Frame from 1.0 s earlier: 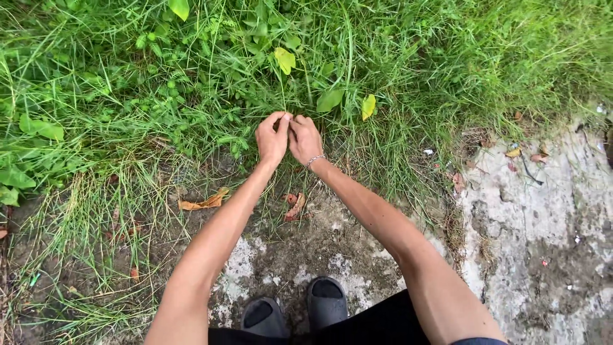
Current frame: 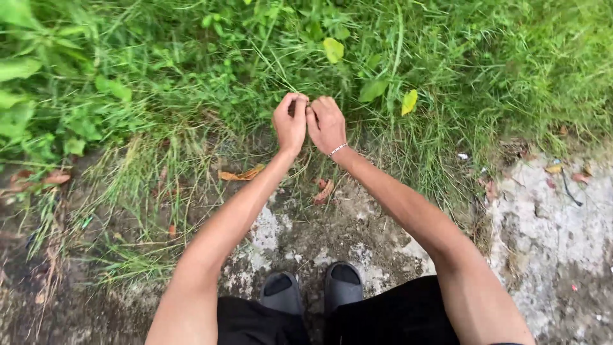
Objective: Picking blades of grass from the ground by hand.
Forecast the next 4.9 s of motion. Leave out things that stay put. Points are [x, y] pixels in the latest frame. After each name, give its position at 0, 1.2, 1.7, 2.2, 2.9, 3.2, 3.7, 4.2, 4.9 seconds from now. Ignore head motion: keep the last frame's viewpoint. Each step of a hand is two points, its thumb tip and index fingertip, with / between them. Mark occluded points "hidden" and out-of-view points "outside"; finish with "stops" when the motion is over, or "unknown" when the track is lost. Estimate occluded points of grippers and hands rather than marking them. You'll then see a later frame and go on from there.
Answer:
bunch of green grass blades: [286, 80] [122, 261] [112, 268] [98, 264] hidden hidden hidden hidden hidden
left hand: [302, 98]/[307, 100] [161, 273]/[169, 274] [142, 269]/[147, 261] [126, 269]/[128, 270] unknown
right hand: [308, 107]/[311, 116] [142, 271]/[143, 254] [160, 262]/[142, 264] [140, 276]/[127, 274] unknown

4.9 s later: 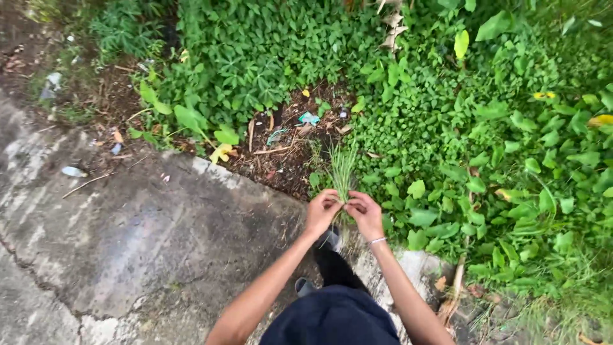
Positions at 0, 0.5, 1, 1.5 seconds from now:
bunch of green grass blades: [342, 174] [315, 153] [331, 144] [336, 143]
left hand: [342, 203]/[338, 192] [317, 175]/[314, 169] [334, 161]/[331, 156] [337, 152]/[335, 148]
right hand: [343, 207]/[348, 192] [317, 180]/[318, 172] [335, 165]/[335, 159] [339, 154]/[338, 149]

